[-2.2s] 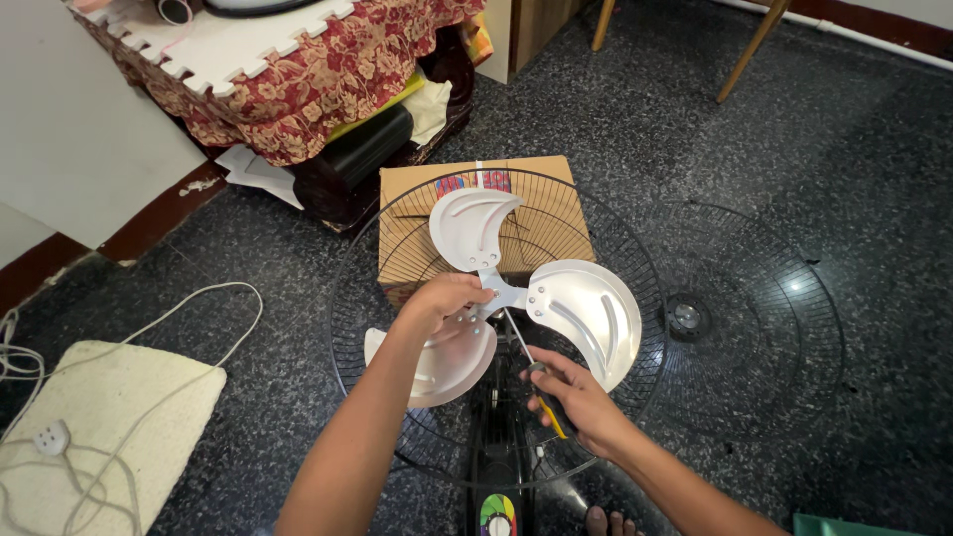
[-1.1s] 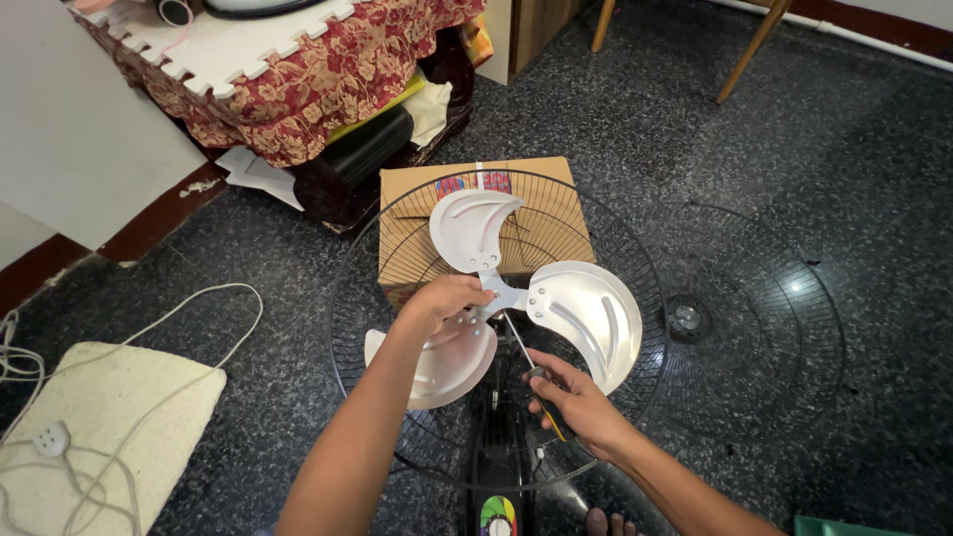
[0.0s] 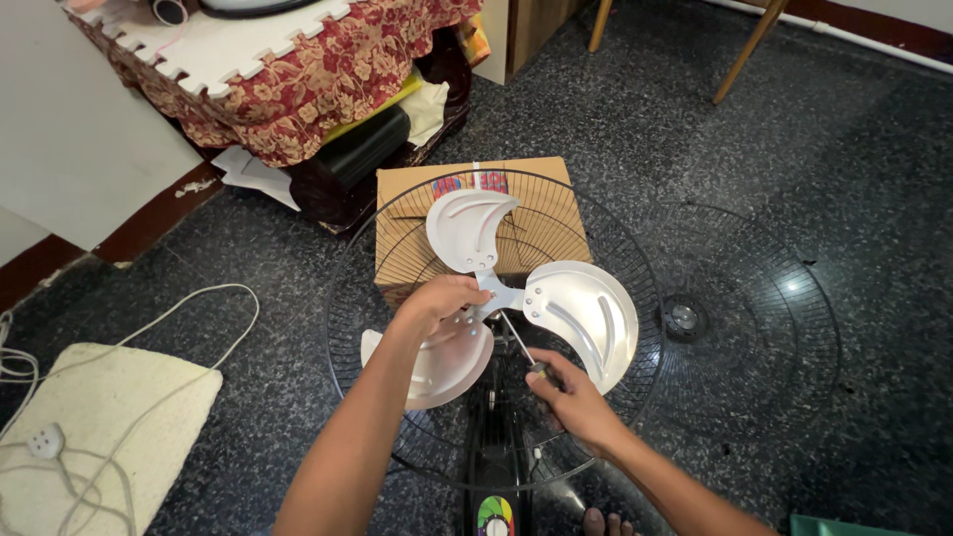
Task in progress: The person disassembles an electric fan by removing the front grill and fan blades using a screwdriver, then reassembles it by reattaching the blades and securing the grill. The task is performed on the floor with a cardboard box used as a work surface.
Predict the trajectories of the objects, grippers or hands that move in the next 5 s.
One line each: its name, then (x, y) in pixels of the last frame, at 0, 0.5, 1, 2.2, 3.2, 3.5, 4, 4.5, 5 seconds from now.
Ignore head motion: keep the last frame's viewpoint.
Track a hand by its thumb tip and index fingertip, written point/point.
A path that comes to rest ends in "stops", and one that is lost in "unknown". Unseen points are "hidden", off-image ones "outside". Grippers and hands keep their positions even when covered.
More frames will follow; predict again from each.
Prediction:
right hand: (530, 380)/(523, 358) (550, 358)/(543, 377) (548, 366)/(536, 385) (527, 385)/(521, 353) (531, 392)/(526, 354) (528, 401)/(523, 351) (534, 400)/(533, 341) (536, 401)/(541, 375) (542, 377)/(542, 367)

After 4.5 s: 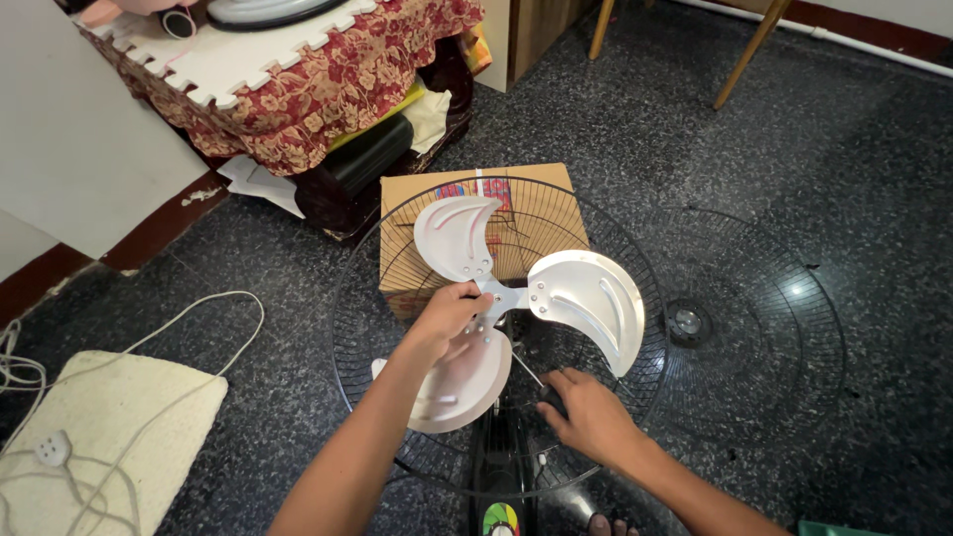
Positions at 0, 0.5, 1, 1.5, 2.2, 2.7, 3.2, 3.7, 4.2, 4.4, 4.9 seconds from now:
silver three-blade fan propeller: (497, 296) (497, 297) (499, 298) (498, 298) (498, 297) (489, 280) (525, 253) (691, 236) (734, 304) (705, 314) (697, 315)
left hand: (490, 298)/(489, 302) (489, 299)/(488, 299) (490, 299)/(490, 300) (490, 298)/(492, 299) (489, 298)/(490, 300) (479, 279)/(477, 278) (516, 255)/(518, 253) (534, 264)/(536, 261) (504, 305)/(495, 290) (497, 313)/(489, 299) (493, 310)/(489, 302)
right hand: (541, 408)/(546, 382) (547, 384)/(546, 374) (543, 380)/(540, 364) (551, 370)/(529, 362) (552, 370)/(537, 368) (544, 410)/(539, 388) (553, 403)/(537, 344) (714, 321)/(704, 304) (749, 354)/(735, 346) (720, 355)/(706, 350) (718, 332)/(743, 328)

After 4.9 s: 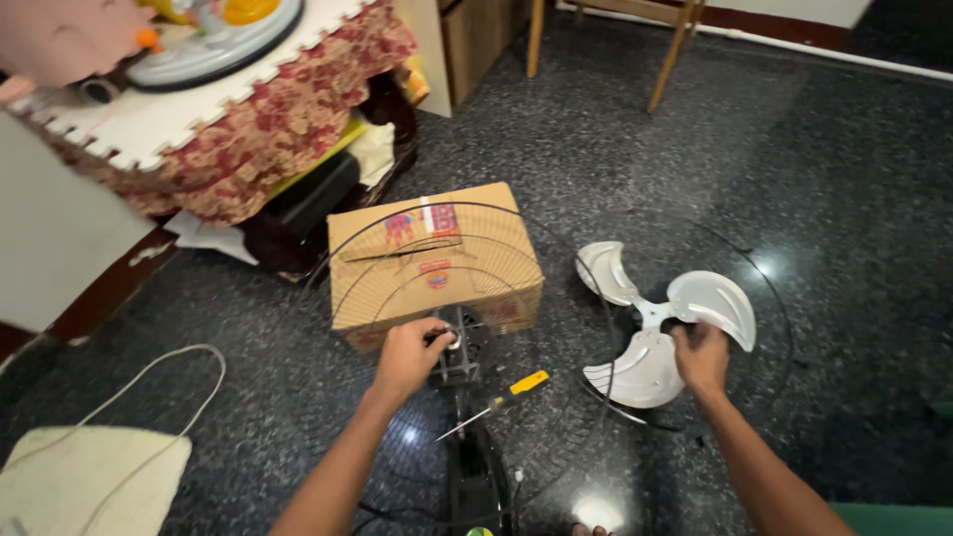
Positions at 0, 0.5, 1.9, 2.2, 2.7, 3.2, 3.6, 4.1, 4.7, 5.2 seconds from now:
left hand: (450, 337)/(445, 329) (442, 348)/(441, 336) (454, 346)/(441, 340) (452, 344)/(444, 337) (455, 345)/(442, 339) (452, 347)/(446, 338) (452, 345)/(443, 339) (451, 346)/(445, 339) (445, 368)/(428, 330) (447, 360)/(440, 323)
right hand: (675, 327)/(697, 320) (462, 361)/(444, 327) (441, 338)/(452, 334) (452, 337)/(450, 328) (453, 340)/(454, 328) (450, 340)/(452, 329) (453, 340)/(452, 331) (451, 340)/(453, 330) (471, 355)/(462, 319) (470, 363)/(456, 322)

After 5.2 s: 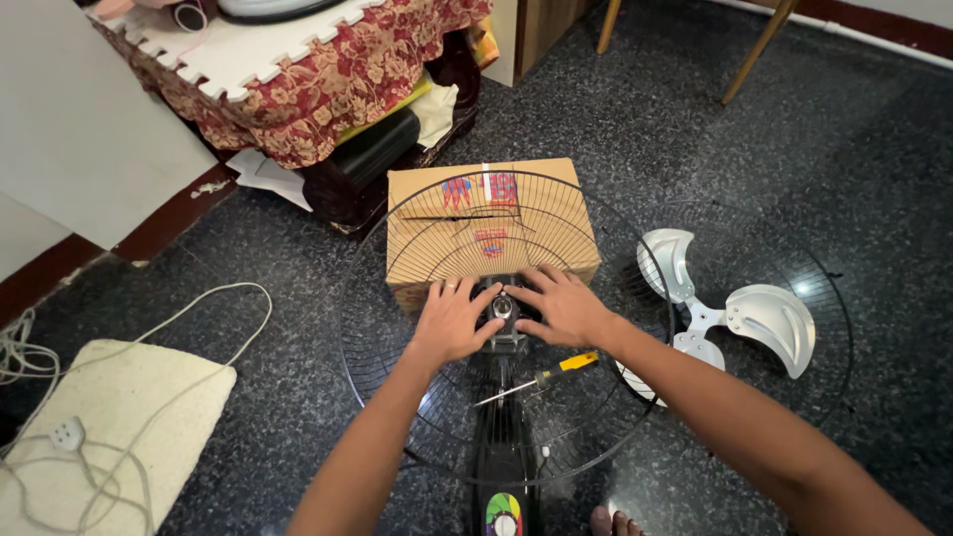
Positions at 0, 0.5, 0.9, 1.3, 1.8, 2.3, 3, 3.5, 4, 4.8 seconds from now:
silver three-blade fan propeller: (704, 316) (704, 316) (704, 316) (704, 316) (704, 316) (711, 308) (657, 196) (509, 278) (510, 283) (506, 288)
yellow and black screwdriver: (542, 375) (542, 375) (542, 375) (556, 375) (749, 330) (762, 365) (771, 283) (628, 325) (651, 304) (617, 332)
left hand: (498, 323)/(494, 286) (502, 329)/(492, 289) (488, 343)/(461, 289) (486, 373)/(458, 307) (490, 374)/(460, 306) (487, 373)/(457, 306) (481, 299)/(483, 287) (501, 292)/(509, 285) (503, 303)/(503, 290) (502, 305)/(498, 297)
right hand: (521, 329)/(510, 287) (515, 330)/(515, 287) (556, 376)/(551, 340) (569, 385)/(559, 359) (718, 330)/(737, 333) (721, 360)/(741, 358) (711, 295)/(738, 301) (585, 349)/(610, 348) (610, 335)/(635, 330) (576, 359)/(600, 360)

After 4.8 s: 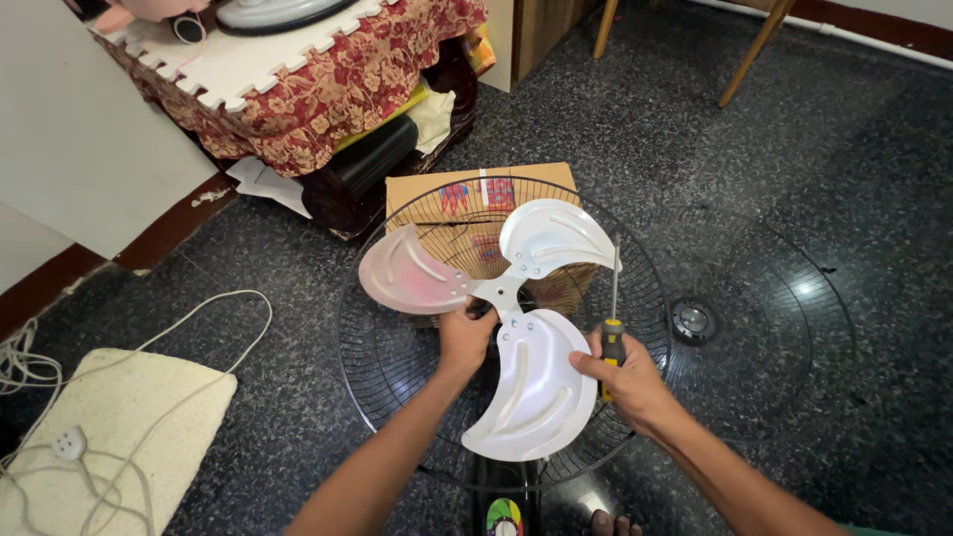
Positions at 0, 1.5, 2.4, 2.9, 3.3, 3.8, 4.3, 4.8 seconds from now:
yellow and black screwdriver: (612, 332) (533, 298) (521, 282) (518, 287) (521, 290) (556, 384) (538, 399) (531, 391)
left hand: (499, 307)/(495, 299) (499, 312)/(501, 304) (492, 308)/(497, 302) (510, 313)/(497, 290) (509, 308)/(489, 277) (506, 315)/(504, 277) stops
right hand: (572, 359)/(597, 360) (534, 311)/(516, 281) (521, 312)/(524, 282) (514, 317)/(519, 282) (514, 315)/(523, 291) (544, 393)/(541, 401) (534, 411)/(525, 397) (522, 404)/(519, 382)

